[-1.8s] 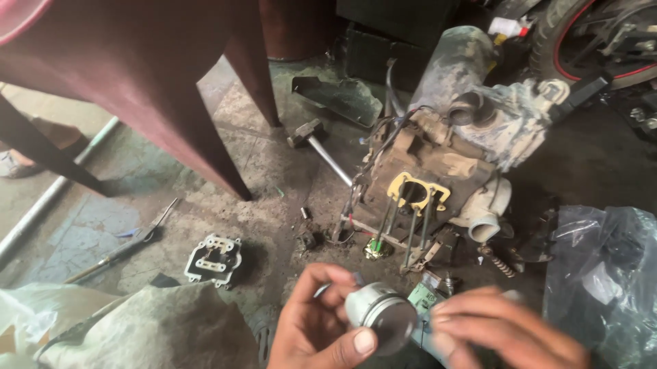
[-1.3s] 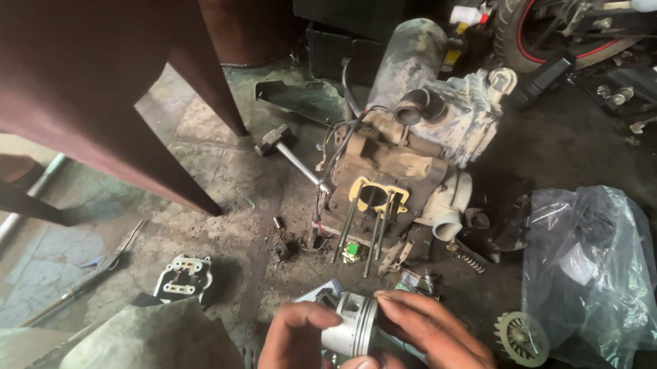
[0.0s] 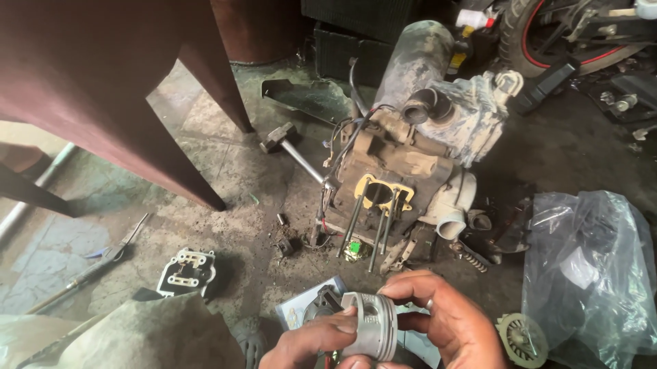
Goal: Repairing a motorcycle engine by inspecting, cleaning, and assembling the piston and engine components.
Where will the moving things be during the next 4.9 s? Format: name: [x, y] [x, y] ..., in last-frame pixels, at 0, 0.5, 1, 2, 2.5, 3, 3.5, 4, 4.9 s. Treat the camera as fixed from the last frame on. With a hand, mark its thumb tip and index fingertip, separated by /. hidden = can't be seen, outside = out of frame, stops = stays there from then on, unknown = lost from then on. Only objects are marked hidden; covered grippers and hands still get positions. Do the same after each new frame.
silver piston with rings: [370, 325] [344, 325] [327, 341] [335, 318] [332, 318] [334, 316] [353, 302] [353, 300] [341, 297]
left hand: [361, 353]/[343, 335] [321, 321]/[319, 275] [322, 318]/[339, 283] [320, 303]/[321, 285] [317, 303]/[319, 284] [319, 306]/[319, 285] [329, 310]/[329, 293] [330, 310]/[330, 293] [321, 305]/[318, 278]
right hand: [386, 362]/[390, 292] [402, 364]/[413, 277] [392, 338]/[402, 281] [340, 355]/[346, 291] [336, 345]/[341, 292] [338, 347]/[342, 291] [364, 337]/[378, 277] [359, 332]/[376, 278] [394, 303]/[381, 286]

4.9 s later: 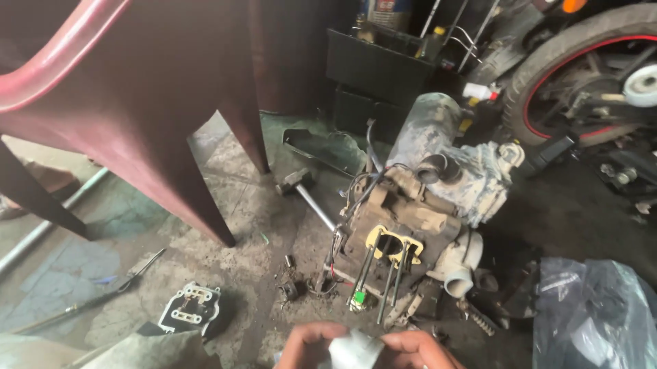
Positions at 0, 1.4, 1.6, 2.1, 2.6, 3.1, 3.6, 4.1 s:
silver piston with rings: [355, 351] outside outside outside outside outside outside outside
left hand: [339, 356]/[336, 329] outside/[290, 362] outside/[316, 354] outside/[301, 328] [287, 348]/[292, 316] outside/[338, 344] outside/[341, 347] outside/[303, 338]
right hand: [408, 362]/[394, 343] outside outside/[363, 338] outside/[341, 328] outside outside outside outside

